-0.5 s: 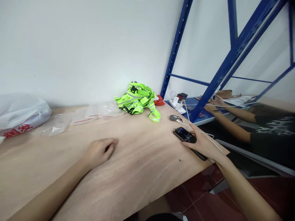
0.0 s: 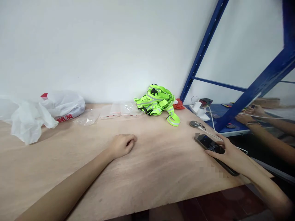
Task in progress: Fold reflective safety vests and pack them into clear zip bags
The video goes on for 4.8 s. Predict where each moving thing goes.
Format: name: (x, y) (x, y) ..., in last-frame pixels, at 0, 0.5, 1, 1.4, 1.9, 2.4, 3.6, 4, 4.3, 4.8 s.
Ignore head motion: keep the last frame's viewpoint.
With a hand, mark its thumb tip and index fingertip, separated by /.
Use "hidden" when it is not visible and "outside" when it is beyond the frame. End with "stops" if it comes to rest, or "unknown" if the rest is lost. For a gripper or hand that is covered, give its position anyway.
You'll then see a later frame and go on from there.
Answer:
neon green reflective strap vest: hidden hidden hidden (155, 94) (152, 97) (142, 121) (141, 150) (136, 141) (135, 134) (128, 140)
left hand: (131, 142)/(136, 142) (131, 142)/(135, 143) (132, 142)/(135, 143) (131, 142)/(135, 144) (130, 143)/(136, 143) (130, 132)/(135, 132) unknown
right hand: (206, 146)/(213, 130) (205, 146)/(215, 132) (195, 135)/(201, 122) (157, 100)/(159, 91) (151, 98)/(155, 99) (138, 138)/(138, 138) (152, 130)/(149, 123) (155, 131)/(153, 131) (155, 149)/(154, 148) (161, 141)/(156, 137)

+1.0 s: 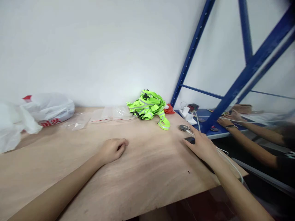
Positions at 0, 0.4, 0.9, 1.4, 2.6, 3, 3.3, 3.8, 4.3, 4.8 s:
neon green reflective strap vest: hidden (147, 99) (144, 102) (133, 125) (133, 154) (128, 146) (126, 138) (119, 145) (121, 145) (123, 148)
left hand: (123, 146)/(127, 147) (122, 146)/(126, 148) (121, 147)/(127, 148) (121, 136)/(127, 136) unknown
right hand: (183, 138)/(188, 125) (148, 105)/(150, 96) (143, 103)/(146, 103) (129, 142)/(130, 142) (143, 134)/(141, 127) (146, 135)/(144, 134) (146, 153)/(144, 152) (151, 144)/(147, 141) (154, 145)/(150, 137) (166, 152)/(162, 143)

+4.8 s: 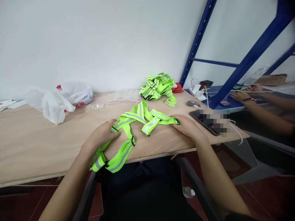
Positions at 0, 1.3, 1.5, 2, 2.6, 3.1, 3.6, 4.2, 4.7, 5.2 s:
neon green reflective strap vest: (136, 120) (135, 124) (127, 126) (133, 119) (132, 118) (134, 120) (137, 113) (136, 121) (140, 121) (125, 127)
left hand: (120, 130)/(118, 120) (76, 134)/(78, 128) (88, 132)/(90, 124) (81, 114)/(82, 107) (119, 129)/(123, 122) (124, 127)/(127, 123) (115, 120)/(105, 104) (126, 136)/(127, 135) (130, 138)/(131, 130) (86, 130)/(81, 131)
right hand: (173, 123)/(170, 117) (188, 115)/(188, 115) (171, 117)/(171, 117) (152, 127)/(153, 122) (161, 124)/(159, 117) (168, 110)/(166, 107) (171, 115)/(176, 106) unknown

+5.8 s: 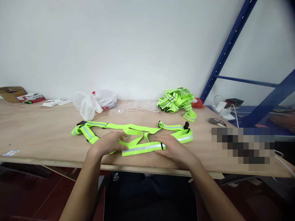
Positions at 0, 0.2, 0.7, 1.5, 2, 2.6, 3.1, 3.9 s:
neon green reflective strap vest: (137, 136) (138, 136) (143, 132) (145, 131) (147, 130) (147, 128) (149, 130) (151, 129)
left hand: (127, 148)/(128, 139) (122, 144)/(121, 142) (138, 146)/(131, 143) (129, 132)/(125, 127) (127, 132)/(130, 128) (118, 122)/(116, 129) (115, 134)/(119, 128) (105, 134)/(109, 131)
right hand: (157, 149)/(150, 141) (165, 137)/(161, 134) (181, 125)/(181, 131) (187, 124)/(185, 127) (189, 124)/(187, 127) (191, 123)/(190, 125) (197, 120)/(195, 121) (203, 118)/(201, 120)

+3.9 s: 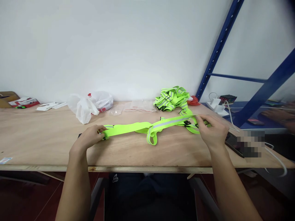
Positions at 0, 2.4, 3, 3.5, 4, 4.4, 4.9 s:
neon green reflective strap vest: (147, 128) (145, 128) (159, 100) (159, 92) (159, 95) (163, 105) (154, 106)
left hand: (102, 136)/(106, 132) (67, 117)/(69, 126) (86, 92)/(76, 94) (71, 68)/(56, 77) (70, 79)/(60, 81) (81, 82)/(79, 79) (93, 72)/(98, 70)
right hand: (198, 116)/(195, 117) (193, 118)/(192, 119) (219, 69)/(218, 69) (225, 49)/(223, 52) (221, 50)/(221, 54) (214, 54)/(214, 58) (206, 65)/(208, 70)

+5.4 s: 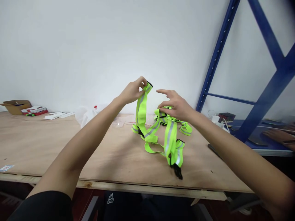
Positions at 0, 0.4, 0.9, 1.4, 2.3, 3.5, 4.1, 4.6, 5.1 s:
neon green reflective strap vest: (156, 128) (155, 131) (153, 135) (154, 135) (158, 134) (159, 125) (147, 119) (142, 120) (149, 129)
left hand: (144, 92)/(148, 87) (145, 103)/(150, 105) (155, 109)/(157, 104) (156, 107)/(153, 102) (148, 106)/(158, 106) (166, 106)/(161, 108) (117, 89)/(117, 93) (107, 101)/(104, 109) (84, 109)/(89, 110)
right hand: (160, 108)/(158, 112) (157, 109)/(155, 113) (153, 111)/(150, 115) (151, 111)/(146, 110) (157, 111)/(159, 113) (157, 94)/(160, 97) (186, 100)/(188, 93) (192, 105)/(192, 100) (201, 110)/(202, 107)

